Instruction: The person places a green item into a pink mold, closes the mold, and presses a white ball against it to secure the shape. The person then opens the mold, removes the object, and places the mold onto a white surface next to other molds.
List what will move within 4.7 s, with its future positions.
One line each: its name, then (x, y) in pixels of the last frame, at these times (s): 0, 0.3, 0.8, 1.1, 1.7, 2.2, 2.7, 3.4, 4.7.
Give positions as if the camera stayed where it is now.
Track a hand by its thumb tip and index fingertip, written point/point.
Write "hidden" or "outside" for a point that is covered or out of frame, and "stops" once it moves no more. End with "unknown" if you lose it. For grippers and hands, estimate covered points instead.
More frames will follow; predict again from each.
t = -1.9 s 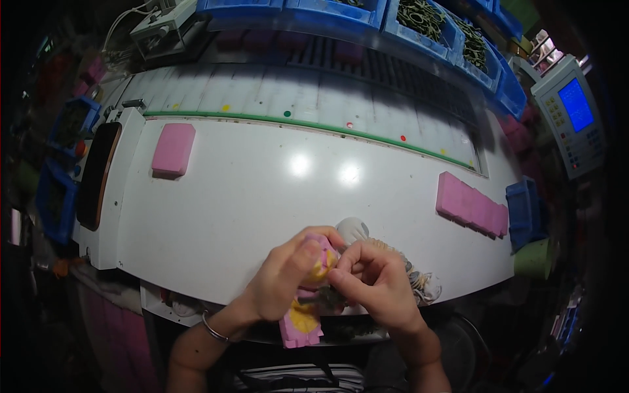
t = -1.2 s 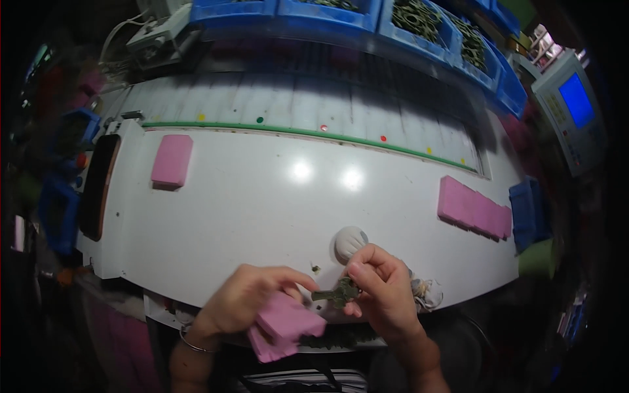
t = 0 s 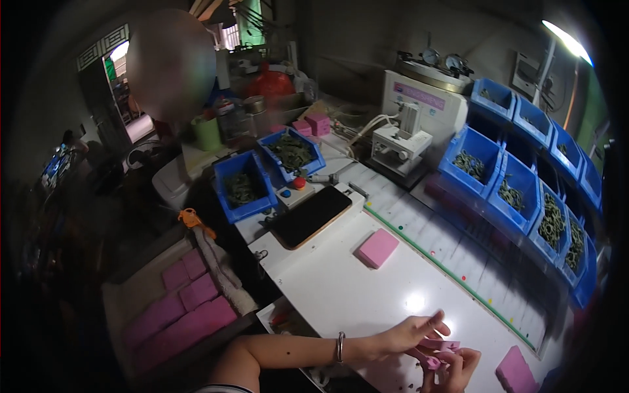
pink rubber mold with yellow cavity: (438, 354) (426, 350) (408, 344) (418, 358) (419, 360) (429, 352) (432, 352) (428, 349) (414, 219)
white cloth powder ball with bound handle: hidden hidden (446, 358) (427, 347) (425, 350) (436, 367) (407, 371) (440, 361) (444, 359)
left hand: (443, 310)/(445, 335) (433, 320)/(435, 346) (412, 307)/(427, 334) (423, 322)/(436, 347) (424, 324)/(433, 348) (429, 335)/(440, 328) (430, 333)/(440, 331) (426, 321)/(434, 339) (414, 237)/(409, 211)
right hand: (432, 363)/(445, 350) (415, 369)/(420, 370) (442, 389)/(454, 360) (424, 383)/(432, 355) (424, 383)/(433, 356) outside/(443, 369) outside/(416, 376) outside/(447, 361) (418, 354)/(434, 333)

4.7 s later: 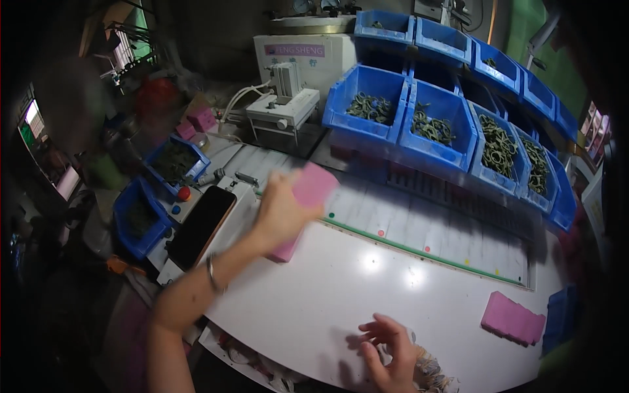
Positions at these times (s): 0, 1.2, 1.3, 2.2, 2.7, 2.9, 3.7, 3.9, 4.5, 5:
left hand: (318, 210)/(303, 181) (187, 183)/(191, 175) (188, 177)/(189, 173) (172, 149)/(170, 146) (112, 167)/(116, 167) (130, 176)/(132, 173) (150, 170)/(142, 180) (149, 171)/(142, 179) (149, 156)/(148, 151) (180, 182)/(177, 155)
right hand: (366, 344)/(376, 317) (360, 332)/(359, 325) (362, 332)/(359, 324) (362, 332)/(361, 324) (365, 332)/(364, 325) (371, 331)/(368, 325) (366, 332)/(356, 326) (366, 333)/(356, 327) (358, 328)/(354, 323) (356, 329)/(358, 326)

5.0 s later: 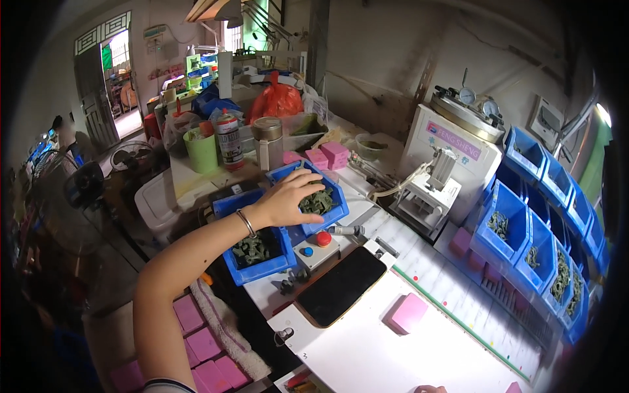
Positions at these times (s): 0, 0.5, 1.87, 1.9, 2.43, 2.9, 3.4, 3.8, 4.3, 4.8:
left hand: (318, 219)/(323, 189) (302, 194)/(297, 165) (306, 185)/(305, 178) (306, 184)/(305, 178) (311, 180)/(315, 178) (296, 181)/(295, 177) (343, 207)/(345, 205) (341, 202)/(342, 196) (292, 173)/(288, 168) (409, 302)/(407, 276)

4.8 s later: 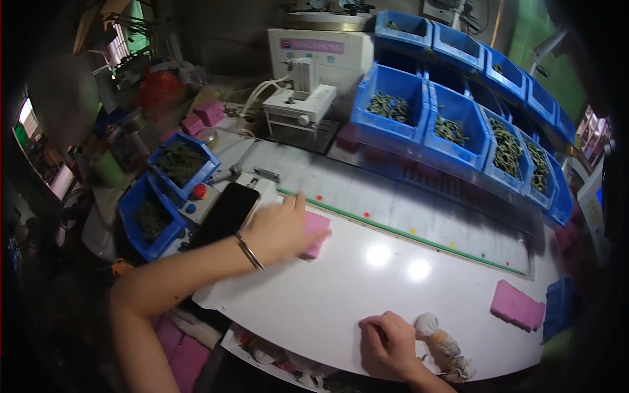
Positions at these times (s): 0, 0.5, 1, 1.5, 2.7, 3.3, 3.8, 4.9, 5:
pink rubber mold with yellow cavity: (313, 234) (395, 323) (414, 316) (418, 332) (408, 328) (416, 358) (407, 366) (396, 358) (397, 360)
left hand: (312, 225)/(301, 199) (402, 330)/(395, 311) (406, 306)/(420, 320) (413, 331)/(418, 323) (416, 335)/(410, 318) (405, 339)/(432, 355) (402, 332)/(419, 324) (408, 330)/(416, 328) (413, 331)/(420, 331)
right hand: (368, 327)/(365, 323) (379, 344)/(421, 300) (394, 359)/(415, 338) (406, 350)/(435, 324) (403, 350)/(444, 321) (435, 361)/(440, 354) (446, 343)/(443, 337) (406, 354)/(427, 330) (411, 352)/(427, 334)

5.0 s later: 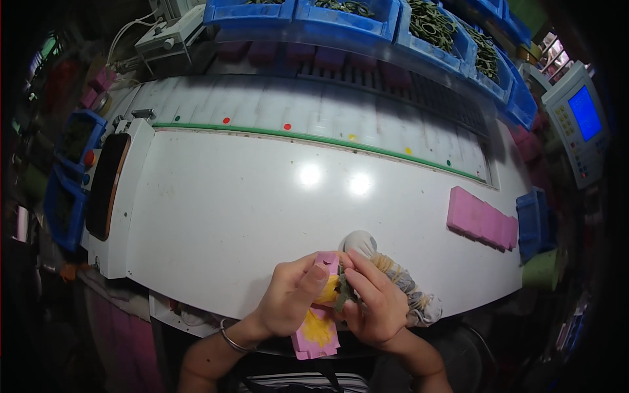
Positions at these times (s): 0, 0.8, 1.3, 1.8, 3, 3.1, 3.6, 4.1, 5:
pink rubber mold with yellow cavity: (318, 306) (314, 335) (313, 343) (312, 340) (318, 348) (320, 346) (258, 287) (90, 139) (326, 320)
green wax piece: (343, 291) (324, 280) (331, 301) (328, 290) (343, 303) (343, 301) (265, 236) hidden hidden
left hand: (321, 265)/(344, 261) (326, 289)/(337, 273) (324, 307)/(337, 319) (317, 296)/(333, 309) (331, 305)/(343, 300) (331, 303)/(345, 297) (255, 241)/(263, 232) (74, 122)/(80, 122) (334, 269)/(360, 298)
right hand: (337, 292)/(351, 265) (327, 308)/(341, 279) (355, 297)/(358, 305) (375, 280)/(355, 298) (359, 307)/(363, 288) (358, 305)/(359, 288) (366, 283)/(358, 272) (357, 281)/(348, 274) (356, 284)/(354, 256)

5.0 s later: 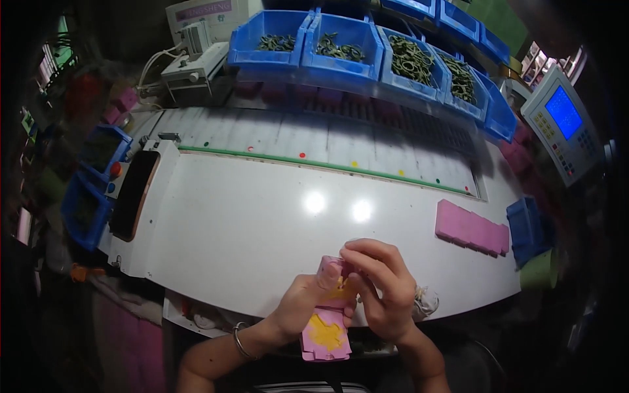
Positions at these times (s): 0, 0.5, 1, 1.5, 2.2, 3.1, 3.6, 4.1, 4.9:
pink rubber mold with yellow cavity: (329, 309) (327, 286) (336, 293) (327, 264) (348, 278) (326, 312) (316, 293) (320, 298) (319, 290)
white cloth powder ball with bound handle: (423, 301) (375, 255) (343, 272) (364, 261) (385, 275) (385, 275) (383, 249) (339, 269) (357, 271)
left hand: (334, 262)/(359, 295) (305, 234)/(351, 261) (315, 238)/(354, 262) (339, 255)/(325, 237) (328, 251)/(369, 274) (320, 298)/(355, 253) (308, 253)/(337, 251) (320, 249)/(347, 252) (307, 237)/(338, 243)
right hand: (354, 278)/(351, 252) (381, 288)/(380, 256) (360, 298)/(344, 277) (379, 291)/(371, 269) (377, 297)/(371, 282) (341, 250)/(319, 276) (394, 283)/(389, 251) (365, 298)/(347, 279) (365, 298)/(358, 276)

